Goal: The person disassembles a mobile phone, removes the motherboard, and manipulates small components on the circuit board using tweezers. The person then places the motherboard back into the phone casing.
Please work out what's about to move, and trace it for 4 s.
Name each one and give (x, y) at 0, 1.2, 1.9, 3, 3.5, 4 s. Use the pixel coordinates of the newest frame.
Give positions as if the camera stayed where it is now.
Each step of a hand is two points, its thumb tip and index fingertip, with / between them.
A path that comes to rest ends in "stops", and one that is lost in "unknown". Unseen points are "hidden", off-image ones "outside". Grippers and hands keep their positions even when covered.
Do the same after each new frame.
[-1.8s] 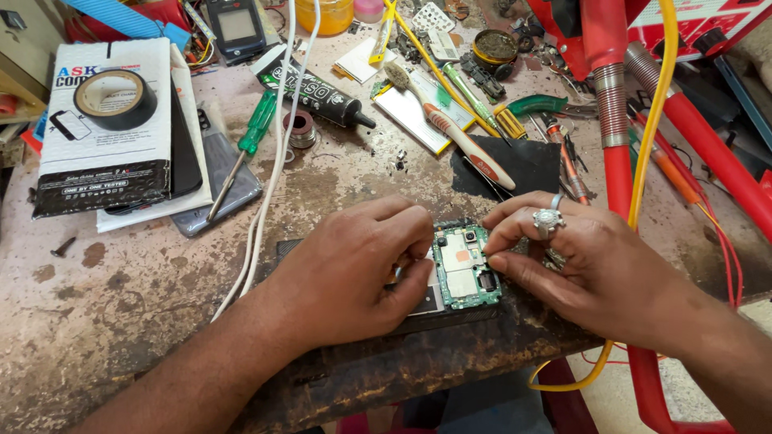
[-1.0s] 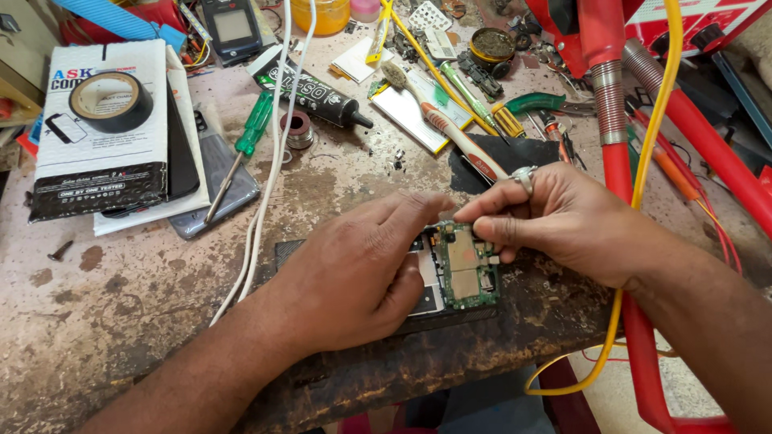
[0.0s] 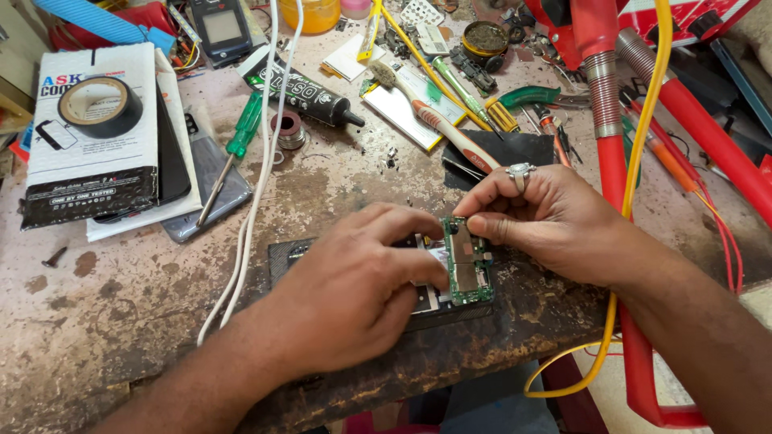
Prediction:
black phone casing: (416, 283) (407, 281) (395, 290) stops
left hand: (406, 288)/(437, 286) (417, 350)/(434, 339) (429, 327)/(405, 310) (429, 329)/(396, 293) (430, 332)/(398, 291) (435, 332)/(399, 290)
right hand: (474, 226)/(459, 220) (472, 235)/(460, 230) (465, 241)/(450, 220) (467, 330)/(449, 221) (467, 331)/(445, 228) (468, 336)/(447, 262)

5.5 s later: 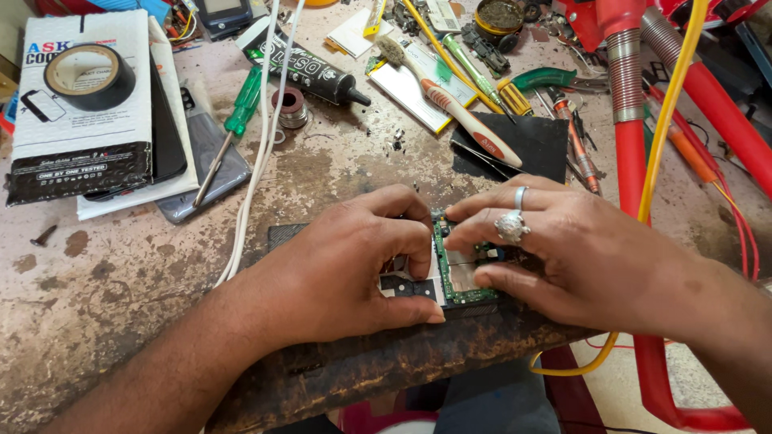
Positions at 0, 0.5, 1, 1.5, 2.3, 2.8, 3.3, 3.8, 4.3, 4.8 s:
green phone motherboard: (463, 262) (464, 262) (465, 261) (466, 263) (469, 268) (473, 275) (470, 273) (455, 261) stops
black phone casing: (396, 277) (396, 277) (397, 277) (397, 279) (408, 292) (412, 298) (411, 299) (400, 284) stops
black tweezers: (491, 160) (491, 160) (491, 160) (491, 160) (491, 160) (491, 160) (491, 160) (538, 98) (521, 125) (515, 123)
left hand: (435, 322)/(412, 276) (434, 321)/(412, 275) (436, 320)/(416, 275) (435, 322)/(413, 274) (434, 329)/(454, 258) (447, 343)/(457, 268) (445, 342)/(459, 265) (432, 321)/(444, 251) (437, 324)/(445, 246) (439, 326)/(448, 250)
right hand: (482, 279)/(460, 247) (476, 298)/(456, 247) (472, 297)/(464, 245) (484, 286)/(468, 236) (524, 245)/(503, 226) (502, 240)/(476, 237) (524, 205)/(533, 182) (542, 157)/(516, 140) (486, 185)/(521, 130) (478, 194)/(493, 147)

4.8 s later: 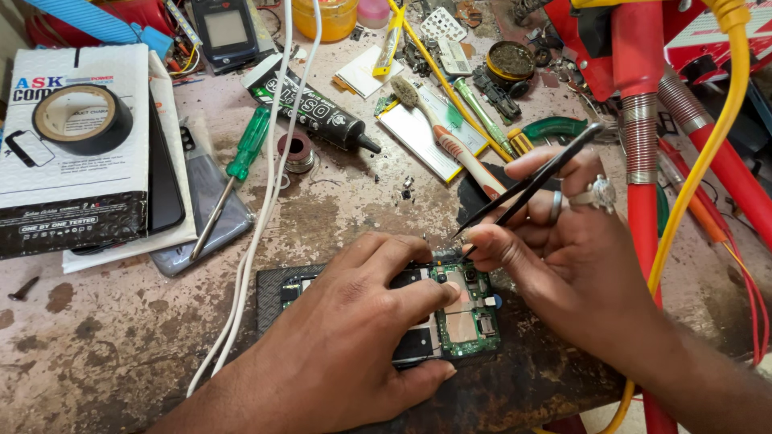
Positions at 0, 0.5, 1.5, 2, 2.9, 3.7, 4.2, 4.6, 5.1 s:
green phone motherboard: (464, 309) (464, 309) (462, 310) (464, 308) (470, 276) (471, 277) (472, 279) stops
black phone casing: (408, 335) (410, 337) (410, 338) (412, 339) (415, 286) (417, 289) (416, 295) stops
left hand: (442, 379)/(453, 297) (444, 378)/(451, 299) (441, 379)/(449, 298) (439, 375)/(450, 296) (431, 307)/(457, 263) (428, 315)/(458, 266) (435, 313)/(460, 272) (435, 321)/(459, 273) (424, 318)/(461, 271)
right hand: (485, 238)/(501, 190) (485, 238)/(492, 199) (482, 240)/(485, 204) (493, 230)/(501, 165) (485, 248)/(455, 225) (500, 251)/(455, 225) (510, 249)/(457, 221) (509, 256)/(455, 217) (504, 253)/(455, 227)

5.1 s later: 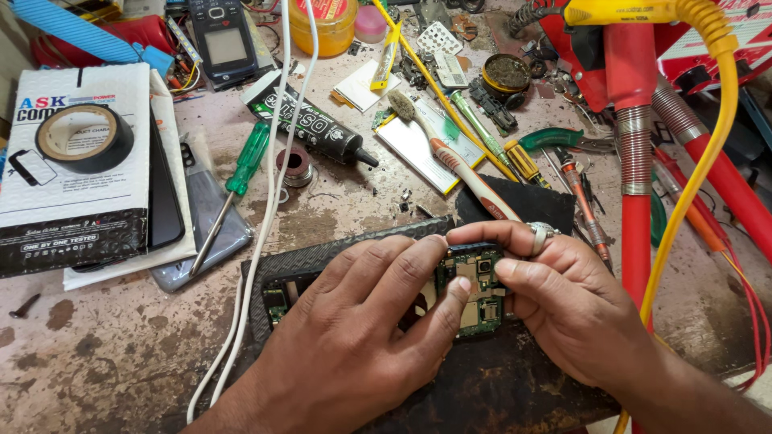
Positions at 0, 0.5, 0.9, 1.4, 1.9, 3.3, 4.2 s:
green phone motherboard: (472, 294) (473, 296) (479, 303) (485, 303) (485, 304) (438, 239) (431, 246)
black phone casing: (415, 309) (415, 312) (421, 313) (398, 296) (399, 296) (438, 328) (429, 334)
left hand: (424, 329)/(460, 282) (428, 333)/(461, 281) (443, 322)/(455, 284) (446, 330)/(460, 282) (443, 327)/(455, 282) (396, 264)/(437, 229) (395, 238)/(412, 232)
right hand: (503, 263)/(454, 238) (497, 266)/(453, 241) (483, 273)/(460, 248) (495, 269)/(467, 248) (489, 265)/(460, 245) (444, 232)/(424, 203) (452, 226)/(432, 204)

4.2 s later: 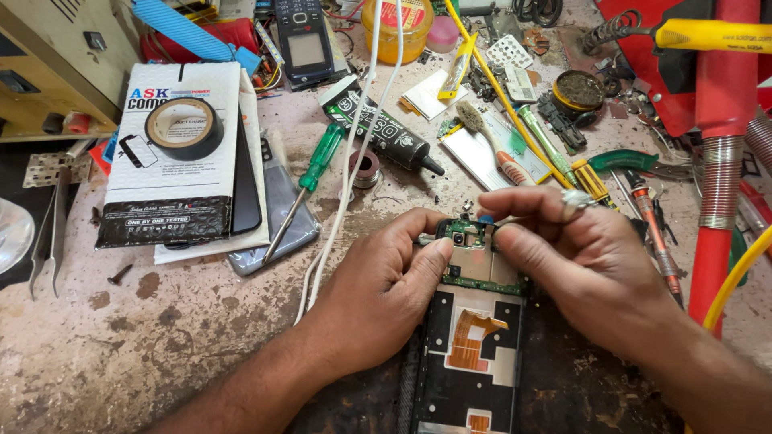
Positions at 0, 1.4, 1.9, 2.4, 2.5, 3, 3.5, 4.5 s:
green phone motherboard: (482, 257) (471, 247) (473, 245) (465, 241) (466, 241) (470, 240) (475, 238) (482, 243)
black phone casing: (473, 344) (463, 330) (464, 328) (460, 323) (460, 324) (464, 323) (471, 320) (474, 322)
left hand: (450, 246)/(464, 241) (437, 224)/(462, 233) (437, 225)/(465, 220) (424, 216)/(459, 212) (418, 209)/(460, 211) (419, 218)/(459, 202) (415, 236)/(455, 186) (443, 233)/(461, 194)
right hand: (505, 238)/(484, 215) (541, 225)/(492, 207) (504, 283)/(482, 204) (497, 304)/(475, 198) (500, 294)/(477, 199) (500, 290)/(480, 198) (504, 285)/(485, 210) (482, 283)/(464, 197)

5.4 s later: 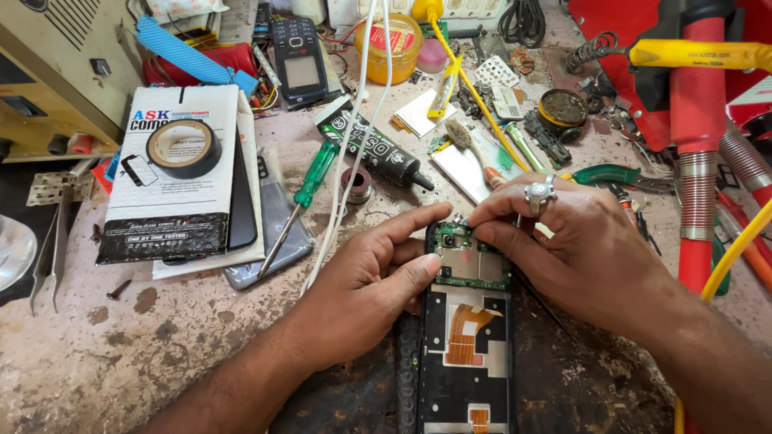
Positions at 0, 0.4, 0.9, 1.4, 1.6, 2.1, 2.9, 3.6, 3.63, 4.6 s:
green phone motherboard: (470, 257) (474, 256) (540, 194) (538, 200) (537, 210) (514, 256) (514, 256) (514, 256) (514, 256) hidden
black phone casing: (466, 339) (466, 338) (466, 339) (453, 344) (438, 351) (435, 359) (441, 359) (459, 360) (461, 360) (456, 348)
left hand: (437, 263)/(452, 211) (440, 264)/(468, 222) (428, 267)/(442, 215) (415, 279)/(431, 236) (405, 282)/(430, 249) (413, 287)/(429, 269) (413, 288)/(439, 266) (443, 300)/(442, 267) (444, 300)/(441, 268) (442, 291)/(436, 255)
right hand: (486, 231)/(484, 220) (496, 241)/(490, 220) (585, 177)/(589, 162) (572, 185)/(574, 164) (564, 196)/(560, 182) (503, 224)/(510, 223) (465, 195)/(467, 198) (500, 237)/(482, 223) (501, 240)/(483, 226) (476, 265)/(469, 246)

